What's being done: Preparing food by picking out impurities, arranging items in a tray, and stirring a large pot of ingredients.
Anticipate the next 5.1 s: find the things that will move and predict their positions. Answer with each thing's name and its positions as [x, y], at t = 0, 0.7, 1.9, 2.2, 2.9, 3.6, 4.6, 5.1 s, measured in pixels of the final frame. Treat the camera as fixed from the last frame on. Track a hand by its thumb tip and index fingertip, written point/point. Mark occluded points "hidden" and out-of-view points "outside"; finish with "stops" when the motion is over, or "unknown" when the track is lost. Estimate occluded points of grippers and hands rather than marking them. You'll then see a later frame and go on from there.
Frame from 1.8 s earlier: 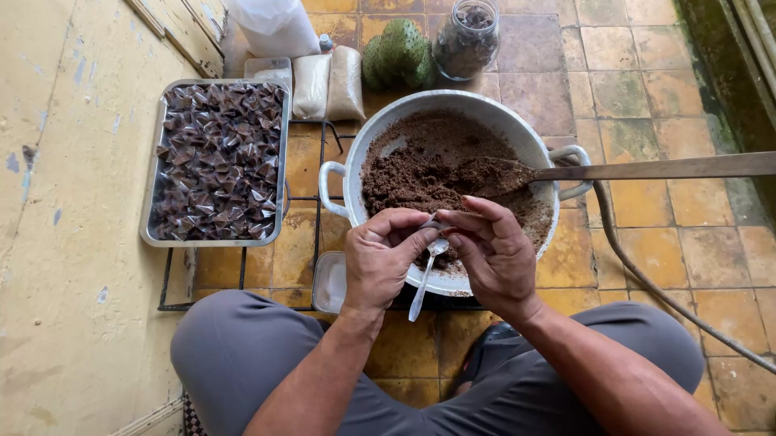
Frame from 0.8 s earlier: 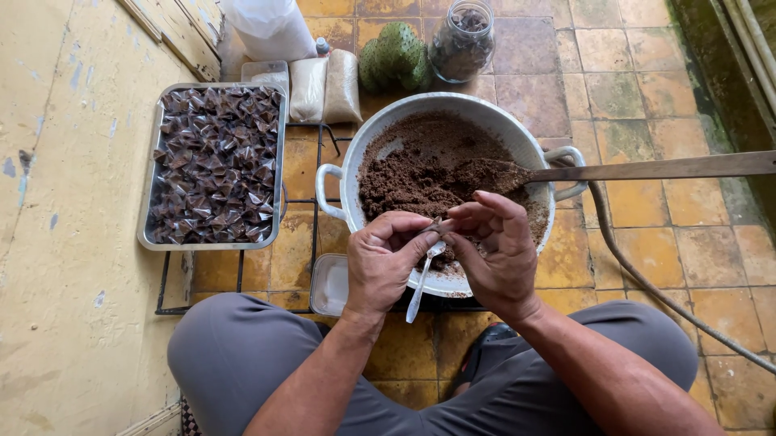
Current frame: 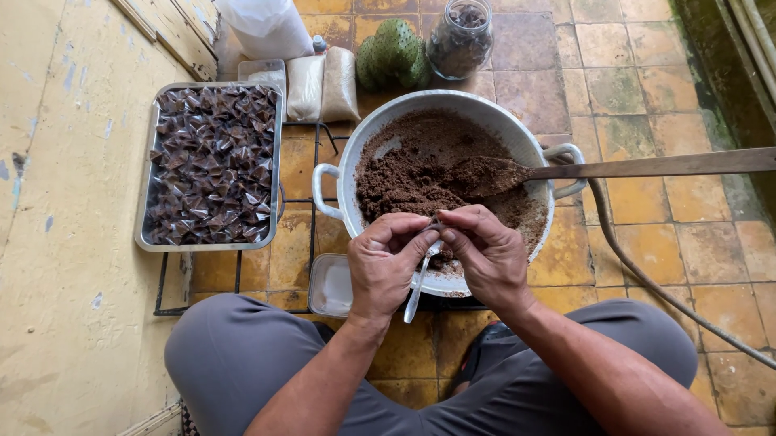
small clear plastic wrapper with brown filling: [435, 224] [435, 229] [445, 226] [448, 230] [450, 235] [450, 242] [447, 243] [447, 234]
left hand: [439, 231]/[426, 221] [442, 241]/[435, 226] [437, 234]/[433, 215] [440, 234]/[437, 223] [445, 240]/[443, 228] [448, 244]/[443, 238] [450, 247]/[442, 240] [448, 231]/[430, 235]
right hand: [442, 232]/[438, 216] [449, 231]/[443, 218] [463, 215]/[459, 220] [457, 219]/[454, 223] [462, 224]/[458, 228] [457, 231]/[456, 238] [451, 235]/[454, 244] [455, 228]/[453, 234]

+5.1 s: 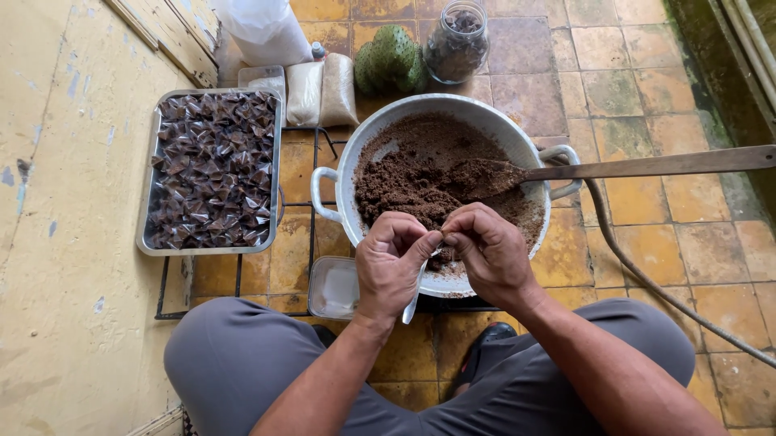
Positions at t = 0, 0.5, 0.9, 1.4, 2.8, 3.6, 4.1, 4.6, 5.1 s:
left hand: [442, 232]/[425, 236] [450, 236]/[438, 221] [443, 232]/[437, 217] [430, 223]/[430, 210] [431, 227]/[427, 216] [440, 231]/[433, 218] [443, 236]/[435, 225] [439, 232]/[432, 223] [430, 226]/[425, 216]
right hand: [450, 229]/[448, 235] [453, 220]/[452, 226] [458, 219]/[446, 223] [465, 218]/[451, 209] [450, 226]/[443, 222] [448, 227]/[442, 221] [446, 230]/[444, 224] [442, 226]/[440, 222] [444, 228]/[437, 219]

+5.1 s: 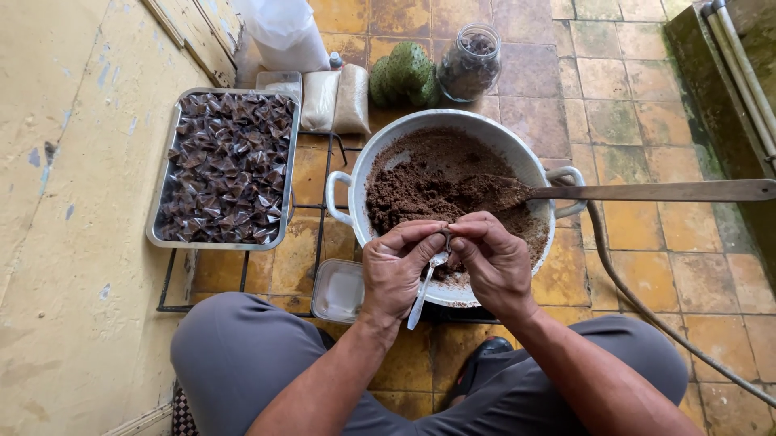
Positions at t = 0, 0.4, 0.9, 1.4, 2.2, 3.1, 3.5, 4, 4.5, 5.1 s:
left hand: [444, 234]/[438, 225] [450, 237]/[443, 227] [455, 242]/[449, 233] [454, 247]/[448, 237] stops

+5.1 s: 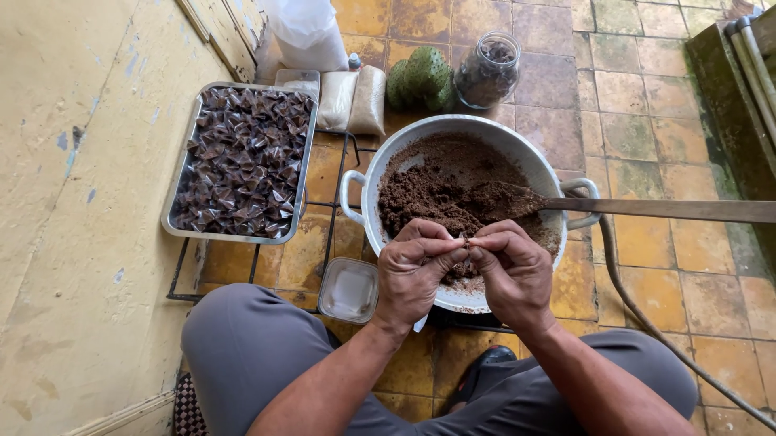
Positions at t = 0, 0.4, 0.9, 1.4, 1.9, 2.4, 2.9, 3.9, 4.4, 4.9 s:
left hand: [469, 253]/[462, 240] [469, 252]/[463, 241] [467, 247]/[460, 234] [461, 242]/[460, 236] [461, 240]/[458, 234] [462, 243]/[445, 228] [485, 265]/[469, 242] [463, 248]/[455, 244] [464, 245]/[462, 241] [469, 252]/[463, 243]
right hand: [470, 245]/[469, 242] [470, 245]/[468, 243] [468, 245]/[464, 239] [469, 246]/[464, 241] [468, 247]/[464, 244] [469, 246]/[463, 242] [471, 240]/[465, 236] [473, 249]/[473, 232] [475, 249]/[508, 202] [471, 253]/[501, 206]

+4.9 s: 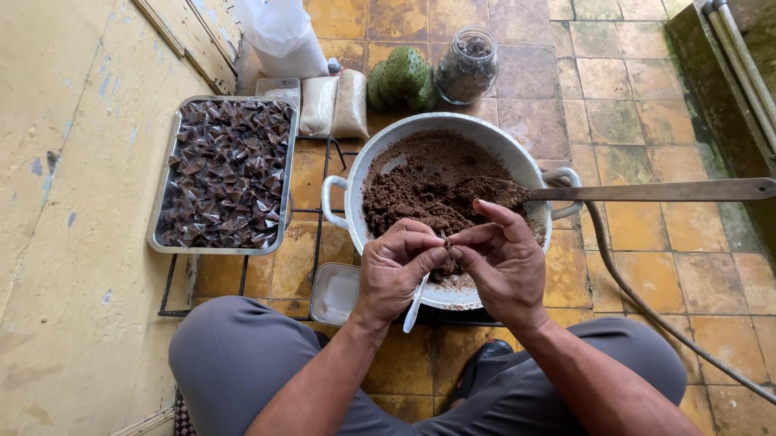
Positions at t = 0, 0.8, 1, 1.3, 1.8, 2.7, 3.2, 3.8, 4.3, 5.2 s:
right hand: [451, 251]/[477, 202] [449, 251]/[475, 212] [446, 251]/[470, 218] [444, 252]/[468, 222] [444, 253]/[466, 228] stops

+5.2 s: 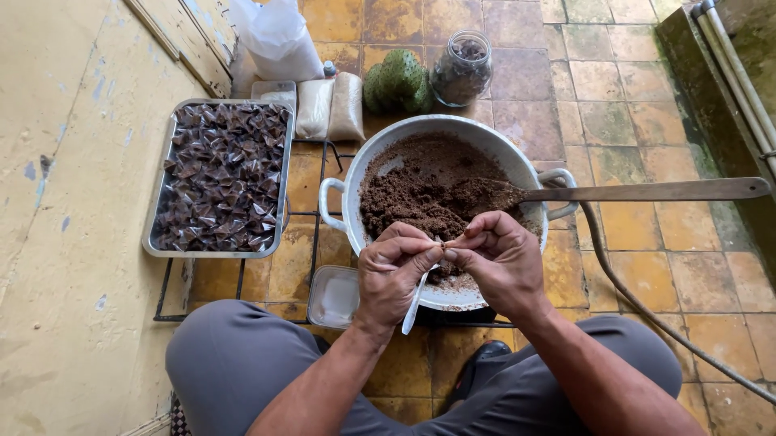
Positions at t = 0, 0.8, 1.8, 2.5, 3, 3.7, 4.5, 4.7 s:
left hand: [442, 251]/[437, 244] [440, 248]/[435, 243] [436, 245]/[432, 244] [425, 243]/[437, 247] [449, 256]/[429, 232] [449, 249]/[439, 244] [437, 244]/[431, 244] [434, 245]/[428, 245]
right hand: [440, 254]/[461, 235] [439, 252]/[462, 233] [438, 252]/[460, 232] [441, 249]/[462, 227] [450, 241]/[469, 212] [457, 239]/[472, 207] [462, 245]/[471, 221] [468, 236]/[473, 211]

